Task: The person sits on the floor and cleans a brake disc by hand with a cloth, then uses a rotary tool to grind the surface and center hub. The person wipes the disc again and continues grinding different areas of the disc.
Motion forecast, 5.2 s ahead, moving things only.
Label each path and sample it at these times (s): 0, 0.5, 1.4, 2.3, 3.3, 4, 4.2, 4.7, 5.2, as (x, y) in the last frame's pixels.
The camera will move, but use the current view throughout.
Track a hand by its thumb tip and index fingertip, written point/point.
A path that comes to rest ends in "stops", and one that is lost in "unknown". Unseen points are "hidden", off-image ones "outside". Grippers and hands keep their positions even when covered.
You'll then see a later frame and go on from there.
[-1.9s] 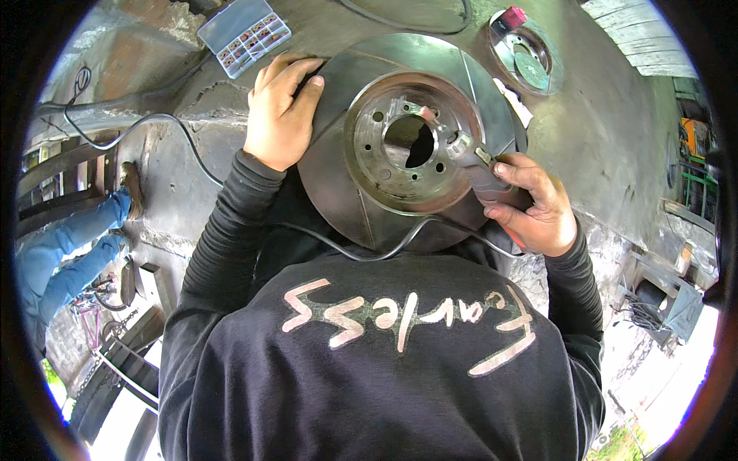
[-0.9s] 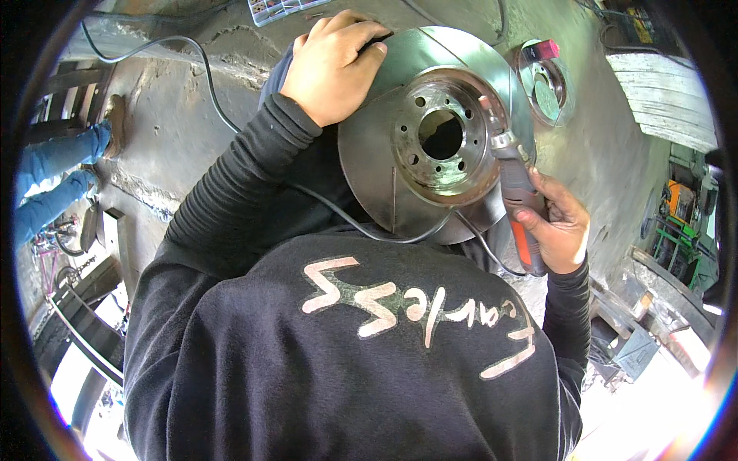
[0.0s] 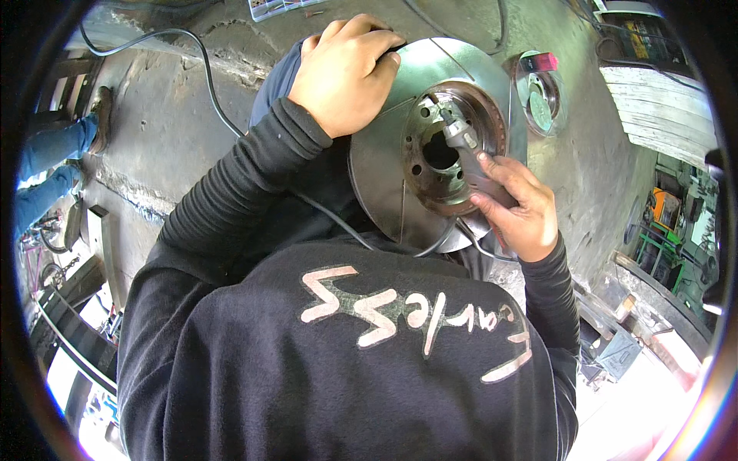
left hand: (389, 57)/(396, 40) (388, 58)/(396, 41) (387, 59)/(394, 43) (381, 57)/(390, 41) (371, 59)/(383, 41) stops
right hand: (477, 198)/(485, 158) (478, 197)/(483, 156) (474, 193)/(481, 150) (468, 197)/(478, 154) (471, 192)/(487, 154) (465, 195)/(479, 159) (465, 198)/(478, 161) (465, 188)/(480, 152) (464, 190)/(479, 152)

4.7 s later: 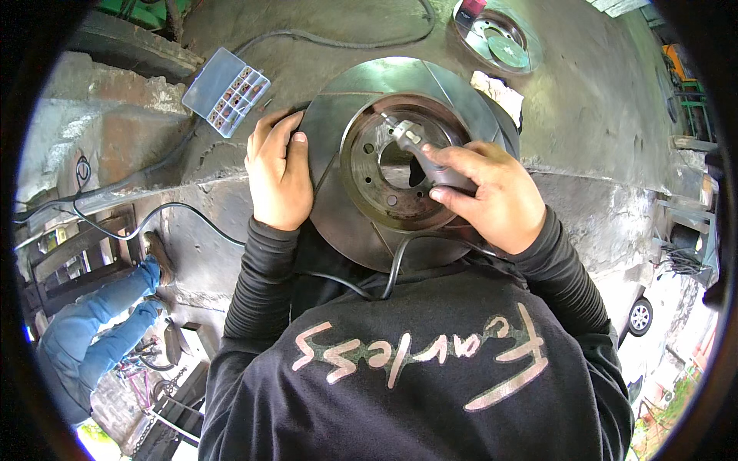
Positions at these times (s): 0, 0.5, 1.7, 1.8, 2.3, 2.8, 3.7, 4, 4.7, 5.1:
slotted metal brake disc: (405, 164) (404, 164) (405, 169) (405, 168) (403, 163) (403, 163) (388, 159) (388, 160) (396, 164) (396, 174)
gray and red corded rotary tool: (446, 173) (442, 173) (436, 191) (457, 174) (444, 177) (436, 182) (550, 201) (557, 198) (528, 96) (508, 79)
left hand: (297, 137)/(299, 114) (298, 136)/(298, 115) (296, 142)/(296, 121) (295, 142)/(296, 121) (295, 138)/(296, 115) (295, 137)/(296, 114) (378, 59)/(370, 67) (371, 64)/(357, 70) (315, 133)/(302, 102) (313, 185)/(286, 149)
right hand: (440, 192)/(431, 152) (440, 194)/(431, 152) (436, 204)/(426, 164) (447, 193)/(439, 152) (439, 197)/(429, 156) (432, 201)/(422, 160) (576, 194)/(532, 155) (586, 198)/(538, 143) (550, 76)/(500, 45) (530, 58)/(472, 29)

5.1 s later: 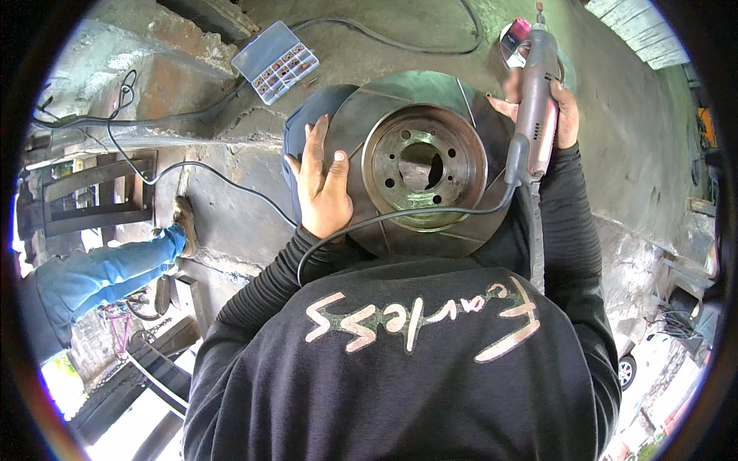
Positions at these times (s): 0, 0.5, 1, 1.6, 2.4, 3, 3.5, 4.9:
gray and red corded rotary tool: (536, 101) (524, 177) (456, 187) (449, 187) (446, 197) (448, 186) (446, 195) (453, 174)
left hand: (344, 158)/(327, 121) (345, 97)/(345, 81) (392, 201)/(397, 75) (406, 192)/(414, 89) (403, 191)/(408, 88) stops
right hand: (558, 85)/(513, 52) (510, 200)/(525, 134) (458, 206)/(455, 157) (451, 204)/(442, 156) (451, 206)/(438, 160) (450, 208)/(438, 158) (450, 206)/(437, 157) (454, 201)/(442, 152)

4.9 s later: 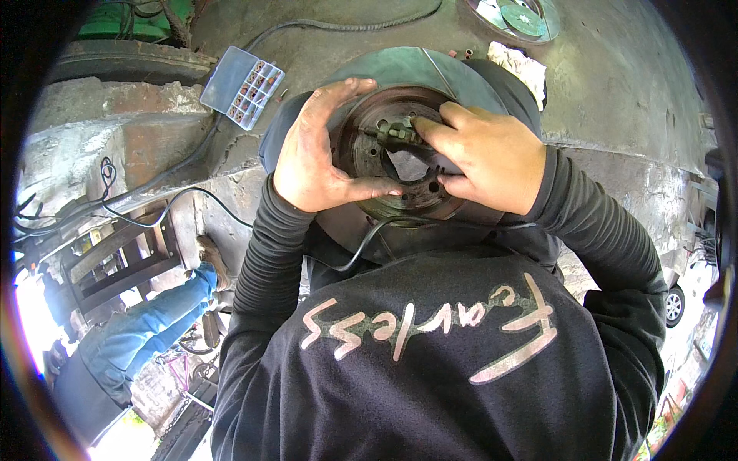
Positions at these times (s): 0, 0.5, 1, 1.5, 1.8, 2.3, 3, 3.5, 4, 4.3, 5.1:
slotted metal brake disc: hidden (409, 153) (410, 153) (408, 152) (406, 152) (404, 151) (404, 152) (400, 153) (396, 154) (397, 157) (402, 131)
gray and red corded rotary tool: (443, 156) (445, 165) (444, 179) (444, 170) (442, 171) (442, 151) (453, 145) (439, 161) (453, 158) (570, 140) (541, 148)
right hand: (451, 185)/(424, 134) (453, 189)/(424, 136) (453, 191)/(422, 142) (454, 190)/(420, 140) (452, 189)/(419, 139) (450, 178)/(421, 124) (457, 167)/(433, 112) (450, 181)/(423, 125) (465, 180)/(443, 120) (582, 137)/(556, 84) (563, 133)/(532, 115)

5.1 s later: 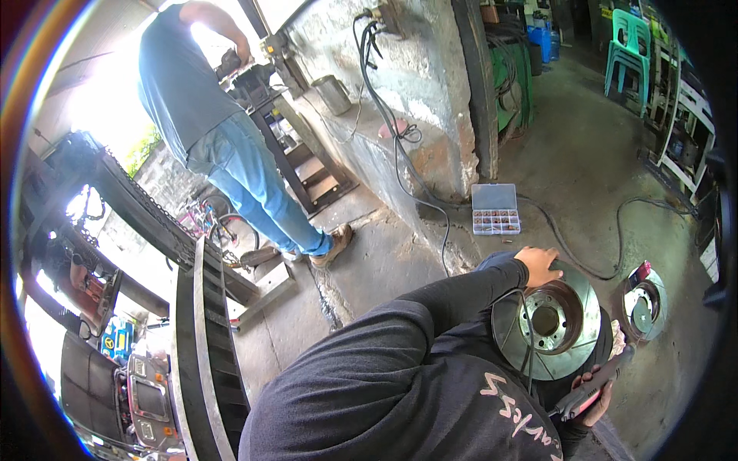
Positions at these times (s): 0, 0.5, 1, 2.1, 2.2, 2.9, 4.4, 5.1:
gray and red corded rotary tool: (594, 386) (590, 387) (590, 385) (609, 359) (607, 355) (563, 346) stops
left hand: (559, 276)/(554, 258) (564, 281)/(560, 263) (561, 281)/(557, 267) (511, 253)/(526, 260) (510, 251)/(527, 254) (512, 257)/(523, 244) (519, 260)/(523, 245) unknown
right hand: (612, 383)/(605, 365) (608, 380)/(604, 358) (609, 378)/(605, 358) (629, 349)/(611, 332) (613, 353)/(611, 334) (563, 365)/(567, 321) (563, 366)/(561, 320) (564, 366)/(561, 319)

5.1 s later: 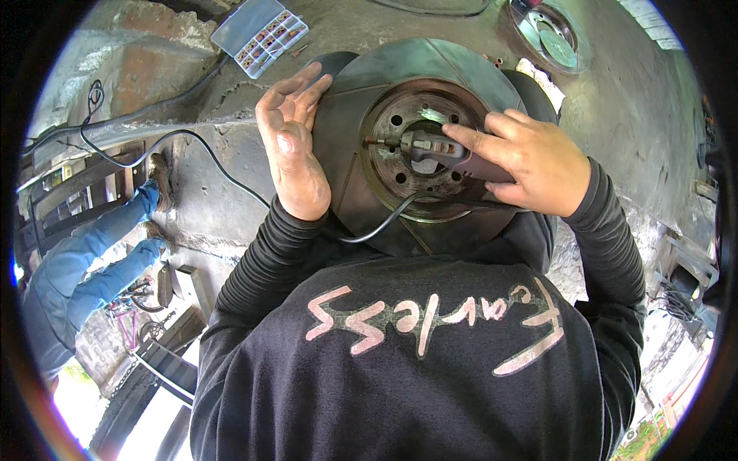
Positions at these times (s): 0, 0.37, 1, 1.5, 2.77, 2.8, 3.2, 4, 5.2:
gray and red corded rotary tool: (475, 164) (476, 165) (473, 160) (474, 176) (550, 172) (541, 175) (480, 146) (471, 151) (464, 155)
right hand: (500, 186)/(450, 129) (500, 184)/(455, 132) (497, 183)/(450, 123) (497, 184)/(446, 129) (560, 200)/(554, 138) (550, 196)/(535, 141) (496, 148)/(453, 121) (482, 146)/(443, 128) (478, 149)/(435, 130)

